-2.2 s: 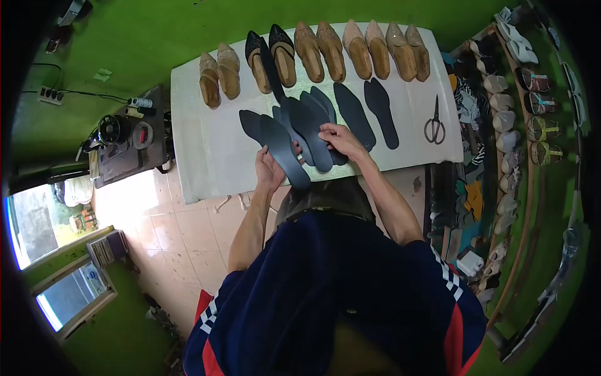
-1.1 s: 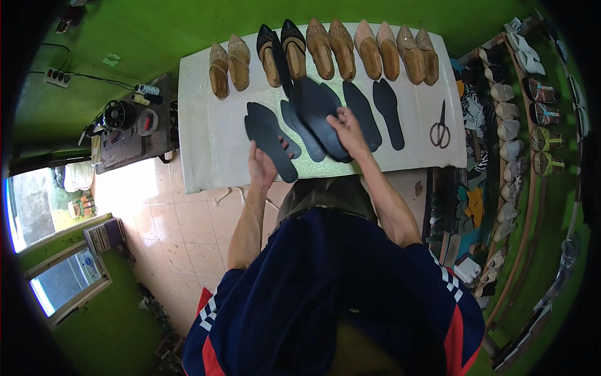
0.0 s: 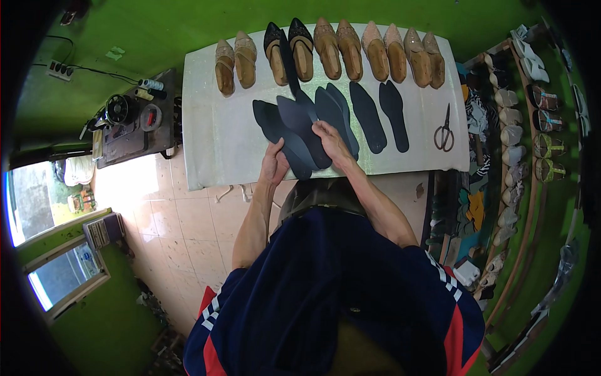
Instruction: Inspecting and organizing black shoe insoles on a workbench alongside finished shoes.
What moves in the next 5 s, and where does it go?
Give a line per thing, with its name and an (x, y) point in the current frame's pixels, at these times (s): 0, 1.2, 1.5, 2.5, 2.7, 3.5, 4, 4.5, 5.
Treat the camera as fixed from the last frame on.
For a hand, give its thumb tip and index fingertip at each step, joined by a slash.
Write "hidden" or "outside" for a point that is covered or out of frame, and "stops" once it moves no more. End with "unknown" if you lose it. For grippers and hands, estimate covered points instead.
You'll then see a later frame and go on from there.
pair of black insoles: (282, 139) (283, 138) (286, 133) (271, 125) stops
small bunch of black insoles: (302, 128) (302, 127) (310, 125) (301, 118) (301, 117) (307, 140) (304, 144) (278, 131) (236, 149)
left hand: (282, 138)/(286, 126) (271, 130)/(288, 127) (280, 137)/(293, 132) (289, 147)/(260, 130) (281, 148)/(257, 134) (305, 150)/(303, 146) (310, 142)/(310, 142) (281, 129)/(285, 125) (236, 151)/(217, 152)
right hand: (313, 125)/(310, 125) (311, 140)/(309, 136) (302, 151)/(302, 142) (311, 151)/(318, 123) (309, 148)/(320, 122) (317, 142)/(322, 139) (320, 142)/(320, 141) (323, 121)/(312, 133) (302, 155)/(300, 153)

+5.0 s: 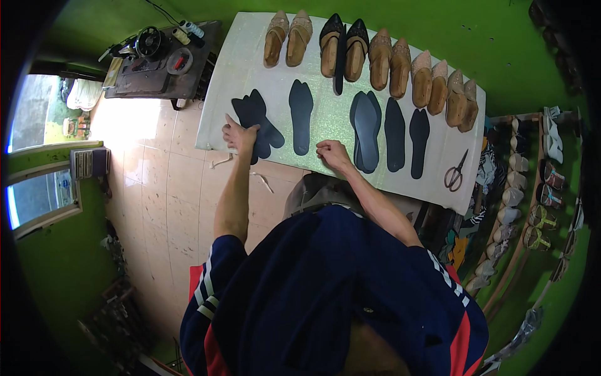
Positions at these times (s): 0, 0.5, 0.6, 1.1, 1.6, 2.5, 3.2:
pair of black insoles: (300, 117) (300, 116) (302, 116) (313, 116) (316, 118) (325, 123) (311, 125)
left hand: (253, 125)/(233, 120) (286, 138)/(290, 130) (287, 139)/(293, 131) (300, 140)/(291, 123) (310, 142)/(307, 125) (314, 101)/(323, 94) (269, 94)/(290, 88)
right hand: (318, 150)/(316, 147) (308, 148)/(307, 151) (314, 147)/(315, 150) (331, 150)/(325, 151) (325, 150)/(320, 153) (352, 147)/(348, 146) (335, 166)/(342, 146)

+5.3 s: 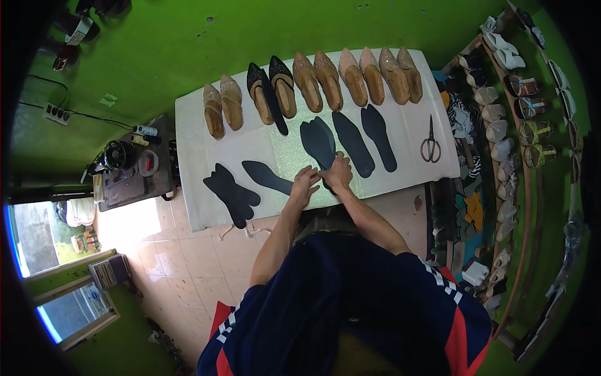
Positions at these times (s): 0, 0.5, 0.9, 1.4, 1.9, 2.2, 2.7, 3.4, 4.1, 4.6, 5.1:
stack of black insoles: (319, 146) (306, 167) (297, 178) (301, 177) (306, 170) (318, 157) (318, 161) (301, 171) stops
left hand: (313, 169)/(309, 166) (301, 173)/(316, 171) (301, 183)/(299, 176) (299, 182)/(298, 175) (290, 183)/(290, 175) (290, 184)/(288, 176) (298, 183)/(296, 175) (296, 183)/(297, 177) (285, 181)/(295, 176) (284, 182)/(290, 177) (279, 173)/(290, 169)
right hand: (322, 174)/(338, 157) (311, 178)/(324, 166) (330, 163)/(322, 168) (317, 176)/(312, 171) (322, 171)/(317, 165) (329, 164)/(328, 159) (317, 179)/(325, 168) (309, 183)/(319, 169) (310, 178)/(314, 162) (305, 183)/(309, 168) (309, 178)/(311, 165)

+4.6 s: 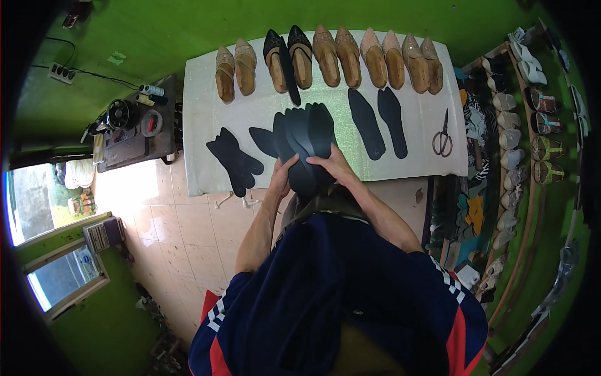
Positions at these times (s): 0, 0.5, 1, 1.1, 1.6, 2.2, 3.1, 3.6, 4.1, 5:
stack of black insoles: (306, 144) (309, 140) (306, 139) (309, 139) (311, 139) (315, 144) (331, 137) (313, 140) (320, 139) (324, 134)
bunch of black insoles: hidden hidden hidden hidden hidden hidden (285, 149) (279, 143) (276, 173) (280, 177)
left hand: (291, 153)/(297, 149) (286, 143)/(298, 141) (293, 146)/(296, 139) (292, 144)/(295, 136) (303, 149)/(292, 134) (305, 152)/(301, 143) (290, 152)/(294, 146) (302, 156)/(301, 145) (273, 173)/(276, 166) (278, 176)/(276, 167)
right hand: (313, 157)/(318, 142) (317, 153)/(321, 139) (313, 154)/(318, 138) (314, 152)/(320, 137) (321, 150)/(323, 140) (334, 148)/(333, 141) (339, 146)/(338, 134) (321, 153)/(320, 144) (288, 176)/(291, 162) (330, 153)/(344, 136)

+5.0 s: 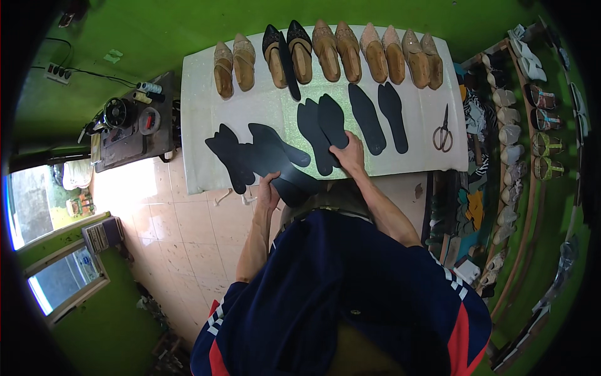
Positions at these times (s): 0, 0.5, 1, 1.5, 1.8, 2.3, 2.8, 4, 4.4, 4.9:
stack of black insoles: (324, 130) (316, 127) (316, 127) (330, 123) (331, 125) (311, 139) (314, 138) (311, 138) (309, 141) (318, 140)
bunch of black insoles: (280, 173) (279, 172) (277, 169) (280, 164) (284, 158) (286, 151) (289, 150) (282, 141) (278, 141) (287, 138)
left hand: (278, 173)/(276, 163) (281, 173)/(277, 162) (281, 170)/(277, 161) (283, 169)/(280, 158) (294, 165)/(290, 151) (303, 158)/(299, 147) (298, 152)/(296, 143) (297, 151)/(299, 143) (291, 149)/(302, 142) (297, 149)/(306, 142)
right hand: (330, 148)/(344, 131) (315, 157)/(330, 132) (316, 153)/(330, 134) (338, 141)/(352, 126) (336, 143)/(345, 130) (321, 153)/(326, 136) (326, 151)/(336, 133) (324, 145)/(333, 135) (323, 147)/(333, 132) (330, 145)/(340, 130)

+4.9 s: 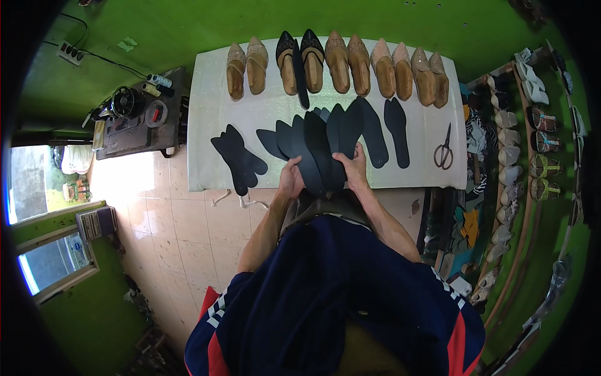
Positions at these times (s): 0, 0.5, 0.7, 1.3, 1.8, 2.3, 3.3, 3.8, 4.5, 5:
stack of black insoles: (324, 149) (370, 135) (384, 137) (347, 141) (368, 135) (338, 136) (335, 137) (332, 136) (324, 136) (338, 131)
bunch of black insoles: (294, 144) (295, 155) (294, 157) (306, 144) (277, 162) (287, 161) (292, 162) (295, 161) hidden hidden
left hand: (302, 156)/(311, 150) (297, 157)/(304, 151) (295, 159)/(302, 155) (315, 152)/(324, 148) (278, 160)/(289, 156) (290, 162)/(300, 158) (291, 167)/(304, 163) (296, 161)/(305, 155) (343, 157)/(337, 143) (355, 158)/(332, 124)
right hand: (336, 154)/(346, 141) (367, 148)/(378, 137) (381, 149)/(392, 140) (345, 156)/(355, 140) (353, 152)/(371, 142) (336, 160)/(350, 148) (331, 157)/(344, 146) (330, 155)/(340, 140) (332, 170)/(341, 143) (342, 150)/(342, 136)

